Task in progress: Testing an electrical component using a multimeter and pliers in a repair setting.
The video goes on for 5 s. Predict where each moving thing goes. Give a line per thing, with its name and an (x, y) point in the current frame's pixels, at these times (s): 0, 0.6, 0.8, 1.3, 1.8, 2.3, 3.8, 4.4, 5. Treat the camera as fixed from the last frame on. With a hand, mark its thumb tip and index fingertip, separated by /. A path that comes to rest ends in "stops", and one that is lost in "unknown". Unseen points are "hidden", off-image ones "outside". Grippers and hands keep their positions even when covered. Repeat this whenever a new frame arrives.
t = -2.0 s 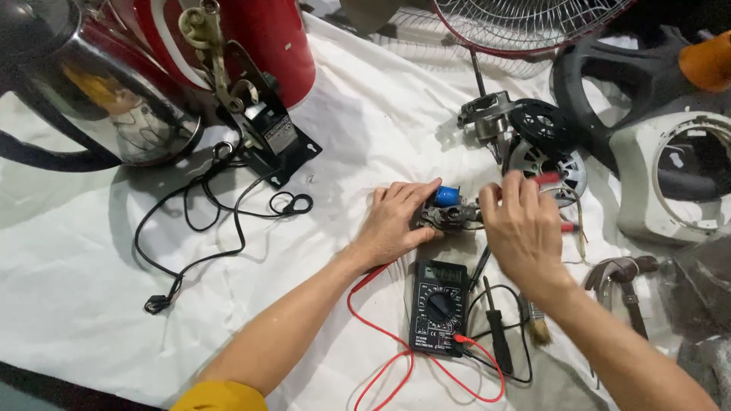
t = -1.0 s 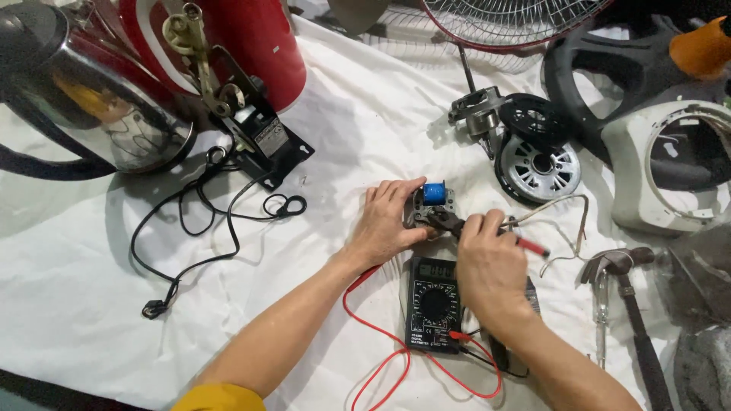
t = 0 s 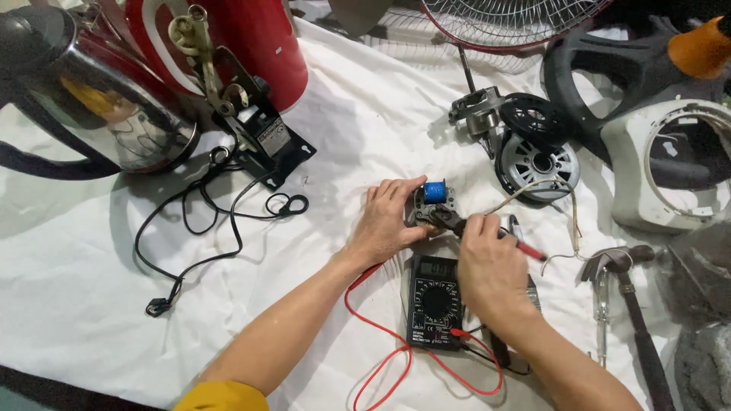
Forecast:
red-handled pliers: (480, 239) (500, 198) (500, 197) (494, 216) (505, 217) (502, 200) (498, 203) (476, 242) (462, 247)
right hand: (484, 251)/(481, 231) (501, 207)/(481, 188) (500, 204)/(481, 188) (486, 220)/(479, 207) (511, 237)/(497, 212) (500, 203)/(485, 189) (500, 212)/(483, 195) (482, 258)/(477, 234) (443, 247)/(461, 241)

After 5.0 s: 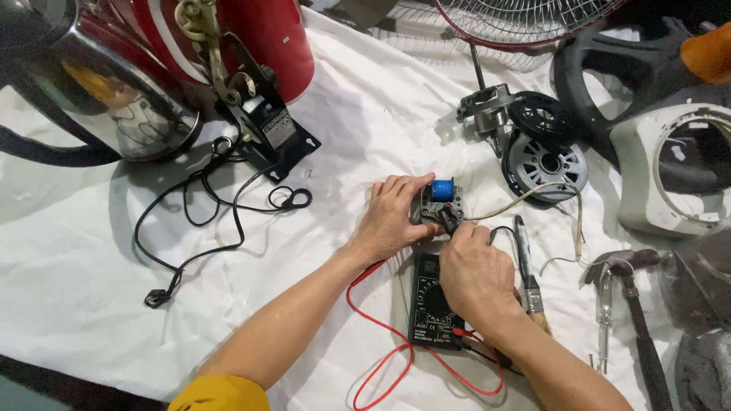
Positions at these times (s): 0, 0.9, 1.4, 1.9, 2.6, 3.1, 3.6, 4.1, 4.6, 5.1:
red-handled pliers: (466, 247) (503, 191) (501, 211) (485, 224) (620, 176) (528, 194) (526, 199) (511, 191) (497, 186) (501, 214)
right hand: (447, 246)/(465, 241) (484, 201)/(466, 193) (481, 221)/(467, 202) (477, 242)/(478, 209) (650, 152)/(635, 130) (520, 178)/(495, 184) (530, 196)/(516, 180) (512, 182)/(502, 176) (500, 190)/(484, 157) (508, 218)/(509, 188)

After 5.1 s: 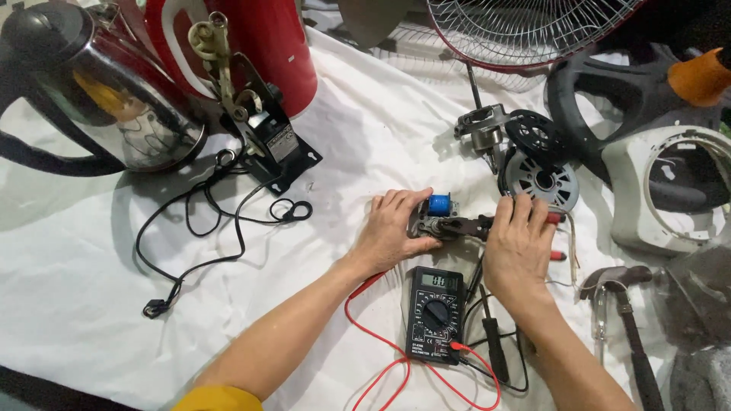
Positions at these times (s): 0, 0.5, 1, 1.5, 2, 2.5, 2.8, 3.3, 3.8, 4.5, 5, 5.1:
red-handled pliers: (498, 231) (501, 228) (500, 201) (488, 185) (495, 200) (493, 252) (507, 218) (508, 215) (612, 193) (527, 225) (502, 226) (500, 226)
right hand: (504, 234)/(506, 205) (505, 240)/(497, 205) (505, 207)/(486, 178) (489, 194)/(468, 173) (494, 196)/(491, 192) (490, 250)/(497, 242) (509, 220)/(497, 203) (508, 219)/(488, 197) (569, 217)/(576, 178) (516, 234)/(500, 210) (513, 228)/(500, 210) (509, 228)/(498, 211)

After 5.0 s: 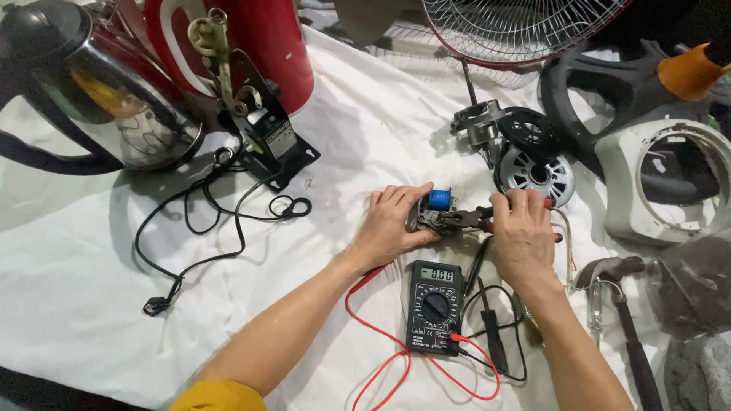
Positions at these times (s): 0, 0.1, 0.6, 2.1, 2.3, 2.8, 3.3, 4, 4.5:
red-handled pliers: (498, 219) (496, 219) (493, 215) (491, 201) (492, 205) (493, 247) (495, 226) (487, 245) (500, 230)
right hand: (509, 221)/(496, 204) (505, 221)/(494, 204) (501, 218)/(488, 201) (491, 212)/(474, 192) (495, 208)/(482, 196) (497, 244)/(494, 245) (500, 223)/(495, 218) (490, 242)/(487, 241) (502, 238)/(498, 223)

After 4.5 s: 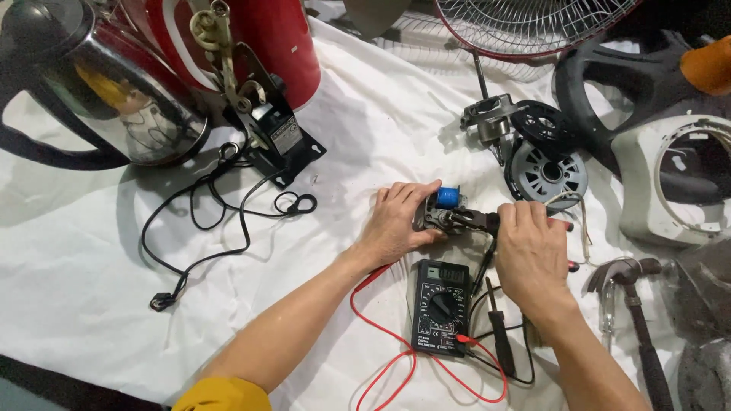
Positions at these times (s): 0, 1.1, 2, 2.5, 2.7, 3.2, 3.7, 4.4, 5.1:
red-handled pliers: (509, 229) (501, 246) (506, 224) (507, 222) (507, 219) (505, 233) (502, 226) (497, 231) (514, 233)
right hand: (512, 237)/(507, 222) (499, 252)/(505, 244) (506, 225)/(503, 218) (506, 224)/(502, 217) (505, 223)/(499, 214) (504, 238)/(499, 226) (499, 235)/(498, 222) (493, 256)/(494, 229) (513, 253)/(509, 230)

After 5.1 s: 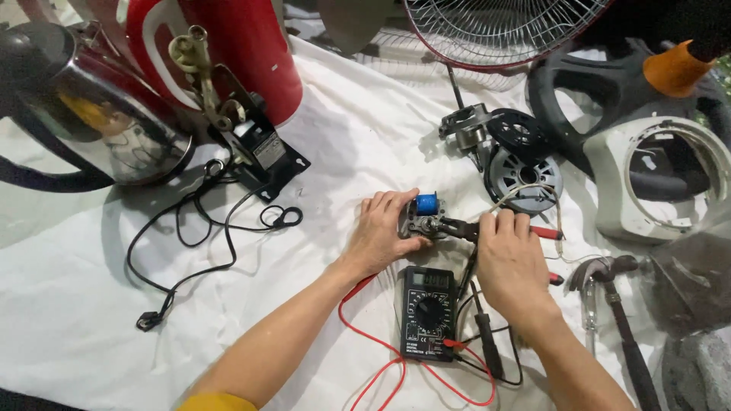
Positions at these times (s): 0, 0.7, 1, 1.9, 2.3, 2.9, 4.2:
red-handled pliers: (496, 237) (472, 250) (478, 248) (480, 238) (487, 232) (491, 198) (502, 240)
right hand: (496, 257)/(491, 235) (469, 254)/(472, 249) (476, 260)/(472, 246) (480, 263)/(474, 234) (484, 247)/(476, 226) (489, 200)/(470, 192) (496, 258)/(492, 234)

